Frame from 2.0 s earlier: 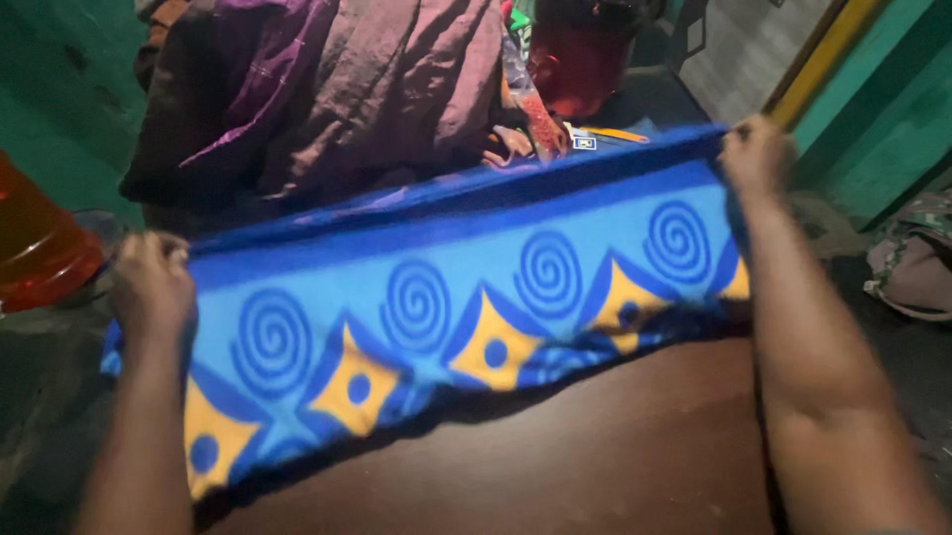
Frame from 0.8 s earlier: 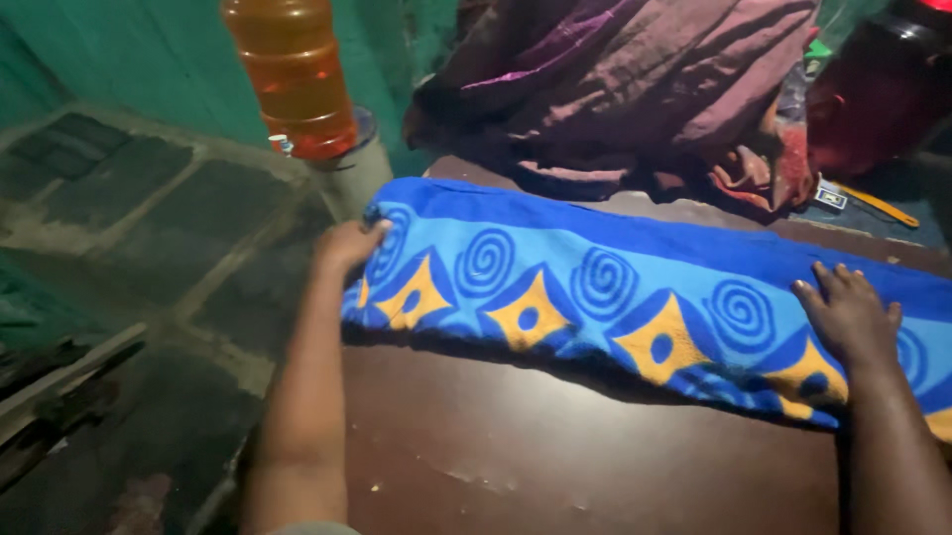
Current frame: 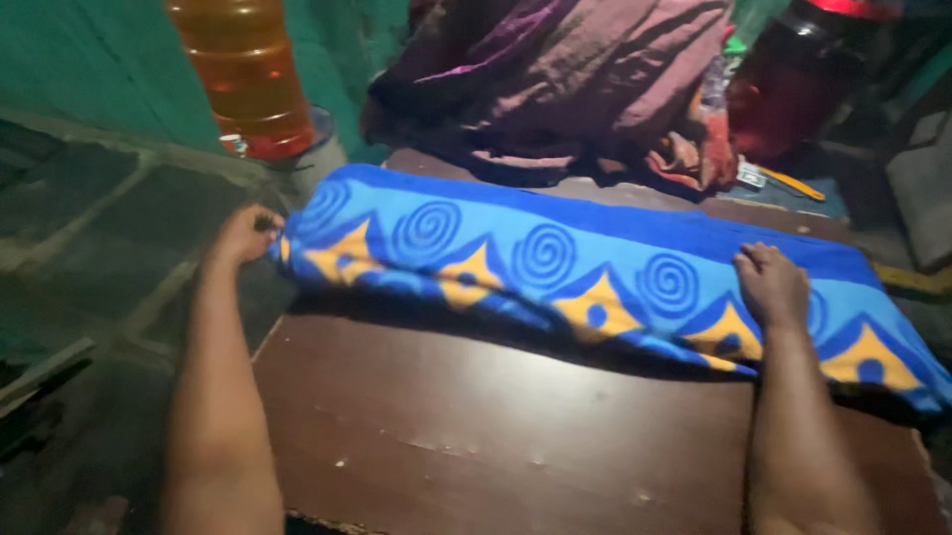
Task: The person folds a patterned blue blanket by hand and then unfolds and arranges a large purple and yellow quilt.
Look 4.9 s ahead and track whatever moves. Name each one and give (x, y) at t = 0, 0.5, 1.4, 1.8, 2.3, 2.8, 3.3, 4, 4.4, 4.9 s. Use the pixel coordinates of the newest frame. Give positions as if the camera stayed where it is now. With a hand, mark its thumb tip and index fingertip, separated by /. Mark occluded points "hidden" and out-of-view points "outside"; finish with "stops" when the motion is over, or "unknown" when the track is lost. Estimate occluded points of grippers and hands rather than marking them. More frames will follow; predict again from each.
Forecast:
patterned blue blanket: (580, 282) (560, 273) (584, 260) (595, 261) (799, 258) (763, 315) (816, 265) (733, 144) (580, 257) (579, 253)
left hand: (288, 231)/(289, 217) (604, 409)/(612, 374) (424, 201)/(453, 192) (414, 177)/(440, 159) (803, 319)/(810, 251) (659, 259)/(646, 270) (776, 172)/(777, 175) (499, 97)/(498, 86) (378, 185)/(364, 163) (536, 234)/(527, 207)
right hand: (738, 259)/(745, 245) (731, 263)/(735, 252) (713, 263)/(716, 238) (673, 290)/(691, 254) (642, 290)/(663, 247) (652, 284)/(679, 249) (738, 330)/(768, 304) (685, 349)/(717, 305) (584, 377)/(602, 346) (837, 320)/(833, 326)

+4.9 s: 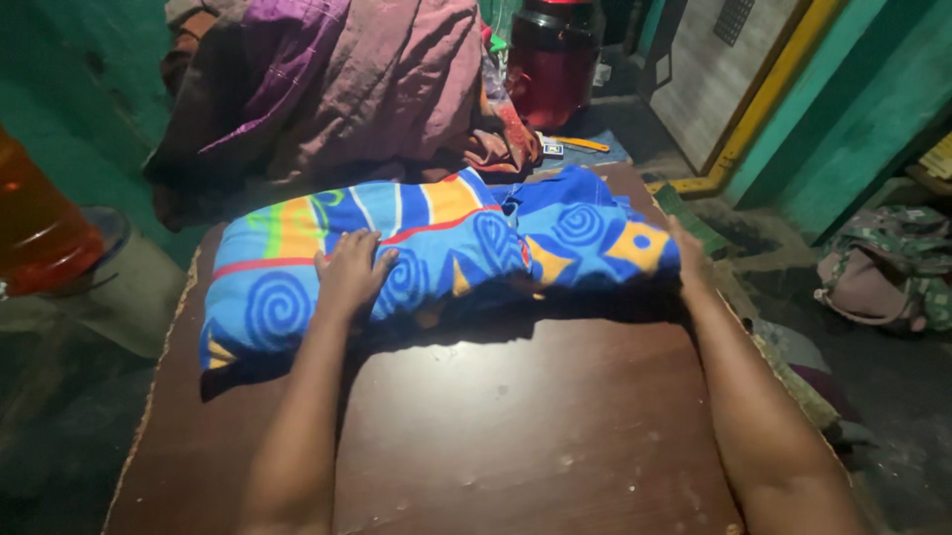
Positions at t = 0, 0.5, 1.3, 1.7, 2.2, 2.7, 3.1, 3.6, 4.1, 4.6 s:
patterned blue blanket: (443, 256) (447, 259) (493, 247) (491, 247) (493, 244) (488, 250) (487, 255) (499, 270) (503, 266) (505, 263)
left hand: (396, 254)/(377, 231) (457, 229)/(452, 212) (635, 276)/(648, 236) (555, 219)/(540, 193) (521, 278)/(497, 239) (343, 295)/(302, 267) (334, 295)/(298, 256) (355, 319)/(332, 251) (358, 228)/(328, 197) (321, 250)/(316, 237)
right hand: (660, 228)/(660, 232) (619, 242)/(635, 217) (662, 222)/(647, 226) (683, 209)/(671, 218) (555, 248)/(564, 219) (560, 240)/(571, 216) (616, 230)/(656, 202) (641, 231)/(667, 213) (641, 238)/(665, 226) (641, 234)/(668, 222)

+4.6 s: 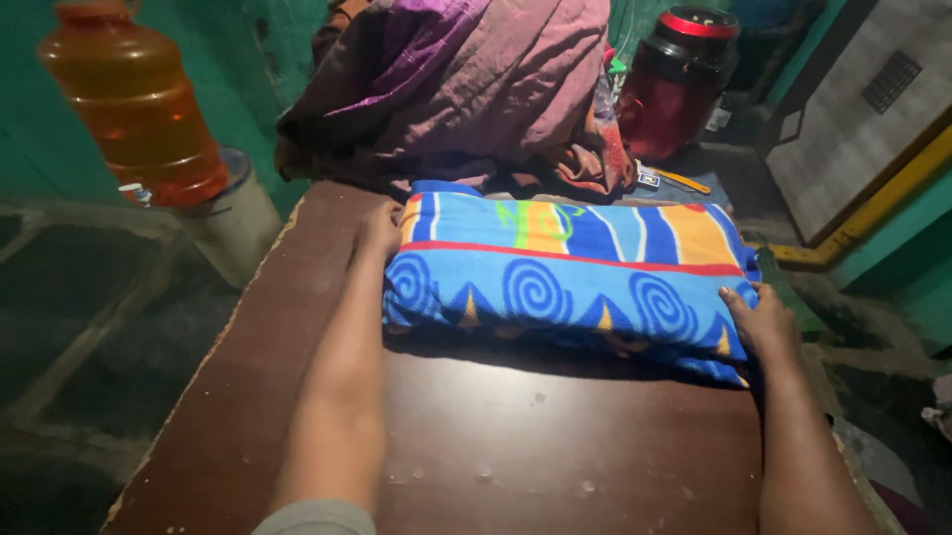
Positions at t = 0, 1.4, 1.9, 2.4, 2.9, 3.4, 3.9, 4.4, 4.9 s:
patterned blue blanket: (568, 279) (573, 276) (589, 278) (581, 280) (563, 289) (566, 286) (568, 288) (571, 279) (557, 265)
left hand: (399, 219)/(398, 207) (403, 236)/(403, 223) (403, 229)/(410, 214) (406, 223)/(407, 220) (390, 215)/(387, 218) (385, 207)/(386, 204) (390, 220)/(389, 218) (419, 259)/(419, 241) (483, 151)/(485, 125)
right hand: (721, 291)/(755, 287) (731, 293)/(769, 287) (458, 341)/(434, 311) (397, 358)/(383, 335) (376, 417)/(362, 398) (450, 288)/(459, 253) (617, 279)/(636, 256) (619, 277)/(630, 259) (692, 280)/(718, 271)

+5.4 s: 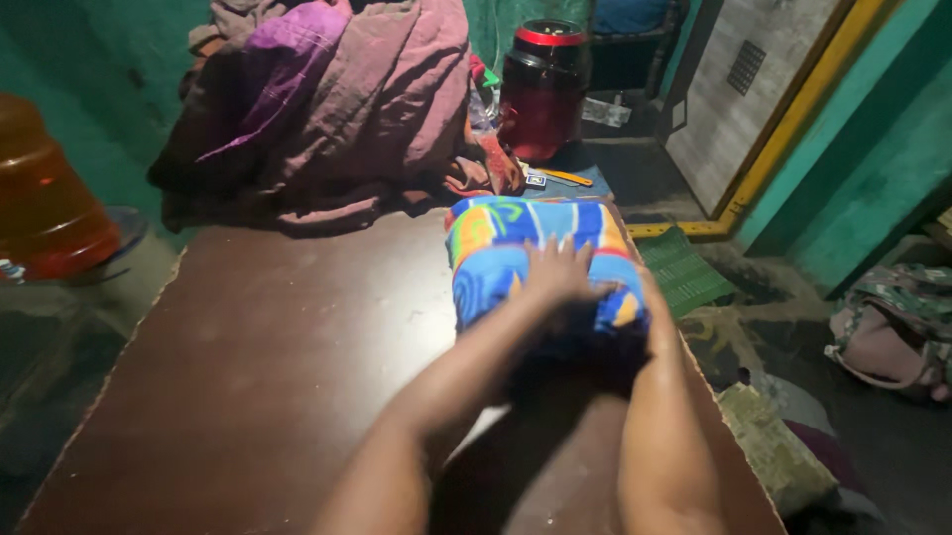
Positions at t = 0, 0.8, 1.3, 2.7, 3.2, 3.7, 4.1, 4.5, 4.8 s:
patterned blue blanket: (543, 270) (544, 277) (521, 269) (527, 234) (532, 242) (517, 233) (510, 231) (512, 231) (520, 217)
left hand: (619, 291)/(588, 240) (628, 358)/(622, 296) (498, 354)/(504, 309) (438, 232)/(422, 215) (453, 280)/(437, 260) (460, 280)/(443, 253) (449, 275)/(444, 269) (465, 278)/(456, 276) (460, 268)/(454, 273)
right hand: (617, 255)/(600, 257) (636, 242)/(602, 250) (581, 241)/(589, 245) (570, 253)/(578, 251) (643, 237)/(629, 254) (597, 230)/(600, 221) (621, 250)/(623, 273) (596, 295)/(606, 297) (608, 266)/(605, 257)

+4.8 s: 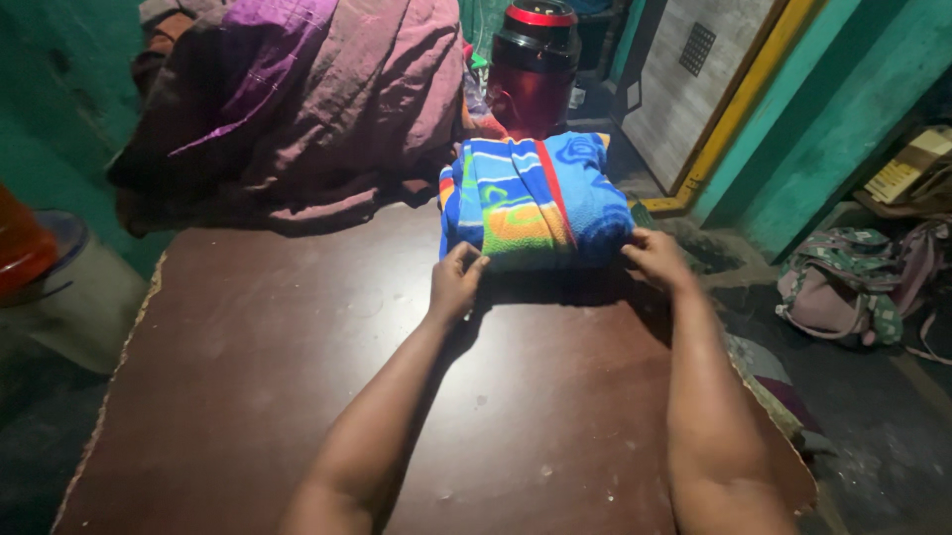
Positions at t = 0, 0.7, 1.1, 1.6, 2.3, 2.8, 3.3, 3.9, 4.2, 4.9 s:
left hand: (487, 259)/(480, 264) (477, 259)/(475, 260) (463, 230)/(459, 245) (474, 211)/(460, 222) (455, 221)/(448, 238) (488, 289)/(472, 285) (489, 291)/(476, 271) (438, 270)/(441, 256) (445, 283)/(442, 269) (439, 244)/(431, 246)
right hand: (622, 248)/(618, 239) (654, 252)/(653, 259) (654, 235)/(648, 244) (643, 215)/(636, 224) (651, 225)/(650, 241) (620, 286)/(618, 241) (623, 272)/(619, 240) (633, 275)/(632, 265) (638, 274)/(629, 260) (629, 252)/(623, 247)

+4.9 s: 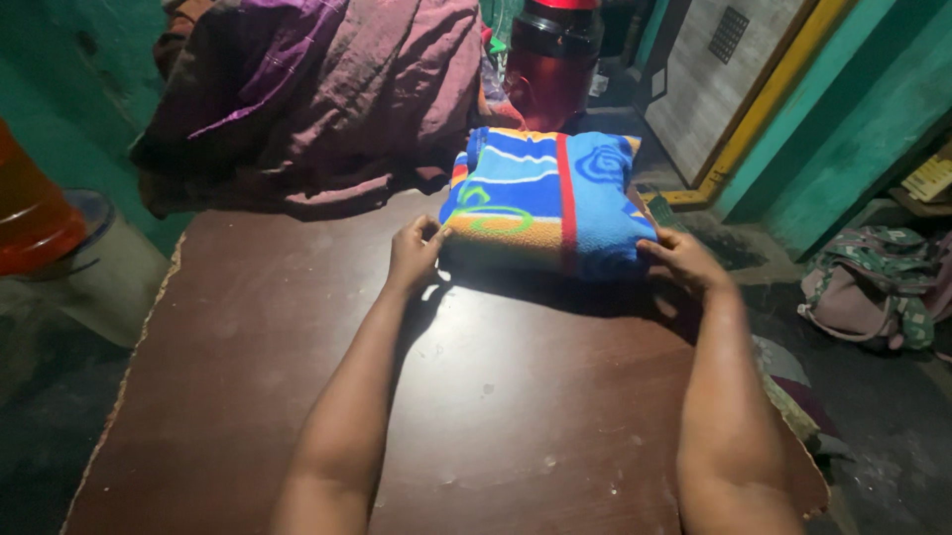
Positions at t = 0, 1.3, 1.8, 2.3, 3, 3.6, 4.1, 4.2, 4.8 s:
patterned blue blanket: (547, 205) (459, 223) (469, 237) (467, 245) (483, 235) (470, 235) (462, 237) (464, 238) (478, 236)
left hand: (448, 233)/(441, 235) (472, 272)/(484, 229) (534, 303)/(566, 283) (552, 320)/(565, 300) (556, 333)/(584, 310) (568, 343)/(583, 319) (566, 356)/(580, 329) (565, 355)/(577, 328) (491, 237)/(496, 214)
right hand: (643, 247)/(637, 240) (543, 299)/(536, 289) (597, 207)/(590, 216) (528, 170)/(532, 167) (531, 124)/(533, 113) (421, 251)/(412, 219) (436, 230)/(432, 201) (497, 210)/(500, 186) (548, 212)/(550, 227)

